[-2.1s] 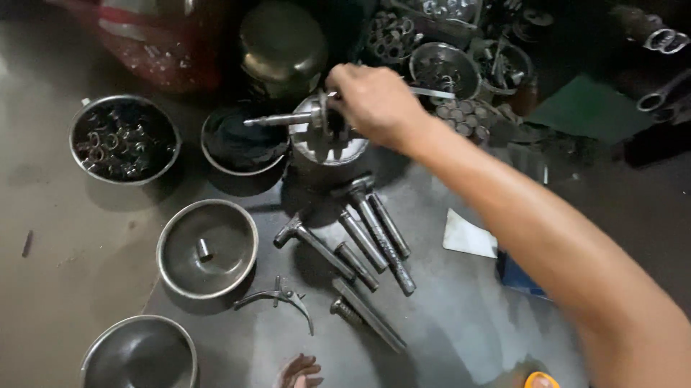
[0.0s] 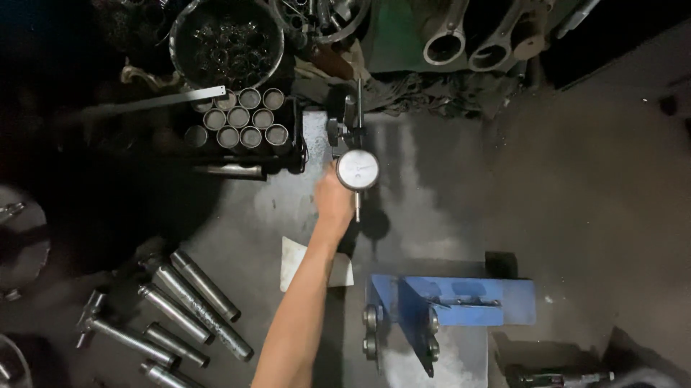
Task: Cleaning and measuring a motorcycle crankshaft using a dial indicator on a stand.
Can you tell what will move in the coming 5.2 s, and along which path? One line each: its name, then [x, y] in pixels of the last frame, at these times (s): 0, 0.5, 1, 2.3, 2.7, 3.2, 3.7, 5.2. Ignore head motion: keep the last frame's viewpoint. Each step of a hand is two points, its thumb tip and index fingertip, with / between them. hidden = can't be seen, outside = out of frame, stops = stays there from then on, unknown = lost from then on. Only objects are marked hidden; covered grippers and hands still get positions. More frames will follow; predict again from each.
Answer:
white paper sheet: [302, 266] [324, 267] [338, 380] [362, 237] stops
blue truing stand: [445, 307] [445, 307] [445, 307] [444, 296] [412, 227] [417, 200] stops
left hand: [353, 175]/[343, 172] [329, 291]/[338, 247] [353, 354]/[325, 338] [384, 327]/[382, 309] [342, 251]/[340, 246] [313, 324]/[309, 319] outside outside

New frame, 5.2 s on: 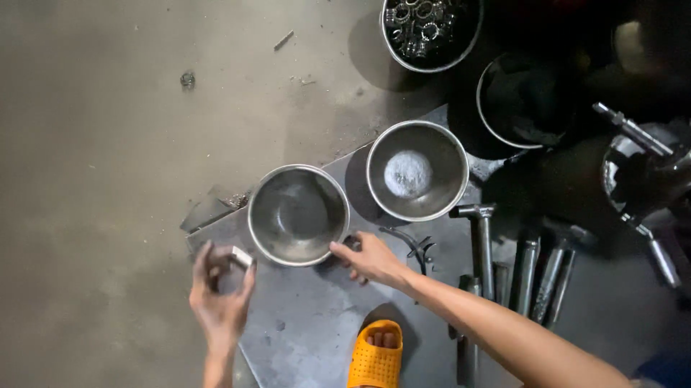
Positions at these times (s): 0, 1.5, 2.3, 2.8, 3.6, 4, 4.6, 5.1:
steel bowl: [299, 214] [410, 174] [402, 181] [404, 173] [527, 90] [525, 97] stops
short steel crank pin: [242, 258] [338, 257] [321, 265] hidden hidden [358, 256] [335, 254] [352, 251]
dark rag: [526, 100] [526, 100] [513, 95] outside outside [580, 8] [523, 93] [534, 88]
left hand: [255, 271]/[212, 241] [336, 276]/[332, 246] [326, 287]/[313, 255] [383, 191]/[369, 193] [489, 95]/[463, 106] [380, 201]/[370, 186] [333, 263]/[309, 254] [358, 251]/[352, 250]
right hand: [335, 252]/[345, 253] [461, 200]/[477, 223] [516, 121]/[534, 92] [623, 32]/outside outside [659, 32]/outside [541, 70]/[550, 36] [440, 184]/[439, 159]

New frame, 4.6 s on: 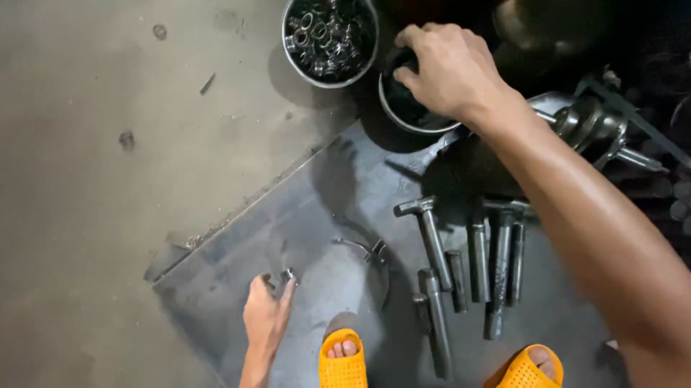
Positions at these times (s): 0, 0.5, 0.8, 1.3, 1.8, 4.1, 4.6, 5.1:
short steel crank pin: [290, 276] [303, 270] [302, 220] outside hidden hidden hidden hidden
dark rag: [416, 92] [431, 82] [431, 82] [431, 82] [431, 82] hidden hidden hidden
left hand: [292, 285]/[268, 281] [311, 269]/[307, 269] [308, 221]/[312, 215] outside/[649, 223] unknown
right hand: [405, 73]/[407, 41] [354, 193]/[347, 171] [326, 227]/[306, 212] [641, 306]/[614, 167] unknown

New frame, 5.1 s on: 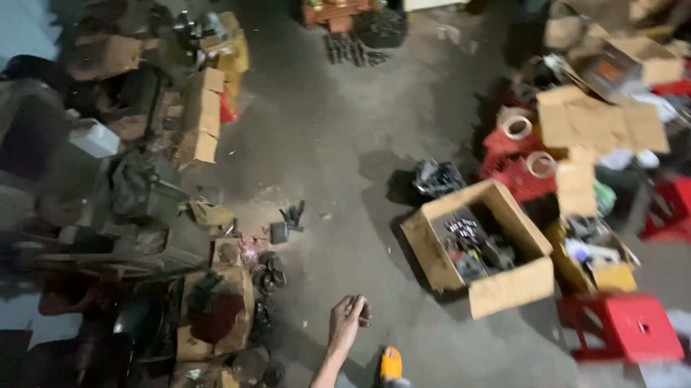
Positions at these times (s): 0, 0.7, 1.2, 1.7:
short steel crank pin: [363, 310] [296, 116] [285, 18] outside
left hand: [361, 300]/[366, 304] [295, 109]/[299, 113] [285, 13]/[288, 17] outside
right hand: [459, 376]/[457, 378] [384, 170]/[385, 174] [340, 44]/[340, 47] outside

